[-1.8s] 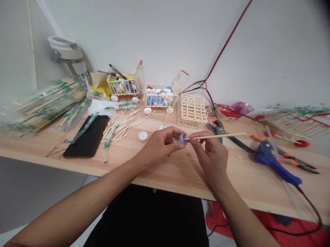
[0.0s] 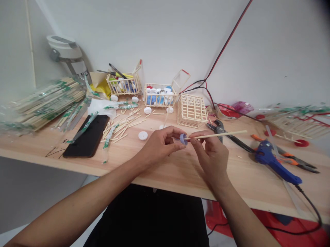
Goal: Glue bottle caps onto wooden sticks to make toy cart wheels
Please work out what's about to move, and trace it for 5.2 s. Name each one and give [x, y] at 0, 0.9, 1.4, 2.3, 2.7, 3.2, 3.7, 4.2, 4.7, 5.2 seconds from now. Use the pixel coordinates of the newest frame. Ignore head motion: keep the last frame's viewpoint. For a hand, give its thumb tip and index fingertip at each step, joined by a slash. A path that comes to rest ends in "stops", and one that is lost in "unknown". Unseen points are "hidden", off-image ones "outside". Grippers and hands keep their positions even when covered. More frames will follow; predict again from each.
wooden stick with blue bottle cap wheel: [201, 137] [201, 137] [201, 137] [201, 137] [202, 137] [206, 134] [195, 128] [195, 129] stops
left hand: [186, 147]/[186, 136] [186, 147]/[186, 137] [186, 147]/[186, 137] [186, 147]/[186, 137] [186, 147]/[186, 136] [174, 131]/[173, 124] [157, 117]/[160, 113] [160, 123]/[164, 119] [162, 131]/[163, 124] [161, 130]/[162, 128]

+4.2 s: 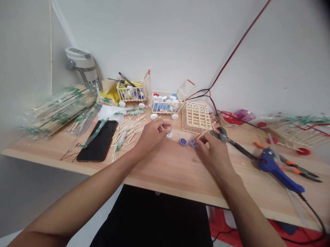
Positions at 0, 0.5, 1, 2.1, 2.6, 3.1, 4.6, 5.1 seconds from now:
wooden stick with blue bottle cap wheel: [200, 137] [198, 136] [199, 137] [196, 124] stops
wooden stick with white bottle cap wheel: [170, 132] [169, 130] [169, 131] [168, 134] [171, 137] [171, 143] [177, 135] [180, 148]
left hand: [167, 130]/[171, 126] [169, 137]/[170, 130] [167, 136]/[168, 134] [169, 135]/[168, 136] [167, 136]/[169, 136] [167, 138]/[168, 138] [173, 131]/[181, 128] [177, 137]/[185, 126]
right hand: [197, 140]/[198, 144] [194, 142]/[195, 145] [195, 143]/[196, 145] [173, 134]/[171, 133] [173, 135]/[171, 135] [179, 136]/[174, 130] [176, 146]/[174, 150] [178, 146]/[174, 152]

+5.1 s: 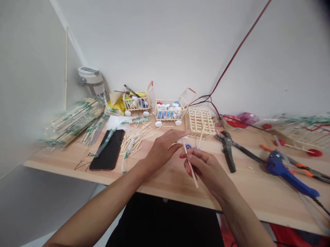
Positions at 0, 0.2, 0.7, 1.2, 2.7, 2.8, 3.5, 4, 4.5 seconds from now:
wooden stick with blue bottle cap wheel: [201, 135] [201, 135] [201, 135] [201, 135] [201, 135] [201, 135] [209, 146] [204, 145] [197, 141]
wooden stick with white bottle cap wheel: [187, 155] [193, 149] [192, 143] [181, 135] hidden hidden [174, 134] stops
left hand: [183, 144]/[190, 134] [186, 150]/[189, 139] [190, 154]/[192, 146] [168, 128]/[167, 119] [177, 137]/[182, 136] [182, 141]/[187, 141] [198, 163]/[202, 145] [197, 157]/[198, 147] [194, 153]/[195, 144]
right hand: [185, 153]/[181, 159] [193, 148]/[189, 155] [192, 146]/[191, 148] [182, 136]/[183, 140] outside/[200, 224] [195, 162]/[193, 155] [204, 144]/[206, 150] [202, 147]/[200, 148] [196, 143]/[194, 146]

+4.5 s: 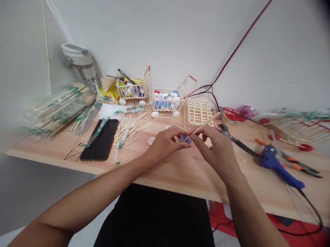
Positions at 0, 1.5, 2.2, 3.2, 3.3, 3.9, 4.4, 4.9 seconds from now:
wooden stick with blue bottle cap wheel: [195, 132] [193, 131] [196, 128] [198, 128] stops
left hand: [191, 146]/[192, 137] [187, 139]/[187, 143] [189, 141]/[188, 133] [179, 137]/[179, 130] [169, 129]/[170, 126] [171, 133]/[169, 131] [178, 132]/[172, 124] [170, 131]/[171, 124]
right hand: [193, 135]/[190, 138] [193, 128]/[193, 133] [193, 130]/[192, 133] [193, 131]/[192, 134] [195, 130]/[193, 133] stops

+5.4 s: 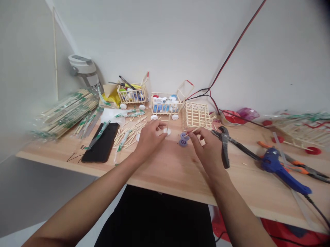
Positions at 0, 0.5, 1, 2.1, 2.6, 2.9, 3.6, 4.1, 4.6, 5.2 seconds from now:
wooden stick with blue bottle cap wheel: [193, 131] [190, 132] [186, 132] stops
left hand: [165, 134]/[166, 126] [177, 137]/[183, 137] [179, 141]/[181, 138] [177, 142]/[178, 137] [178, 147]/[180, 140] stops
right hand: [191, 133]/[189, 136] [188, 135]/[187, 138] [183, 137]/[183, 140] stops

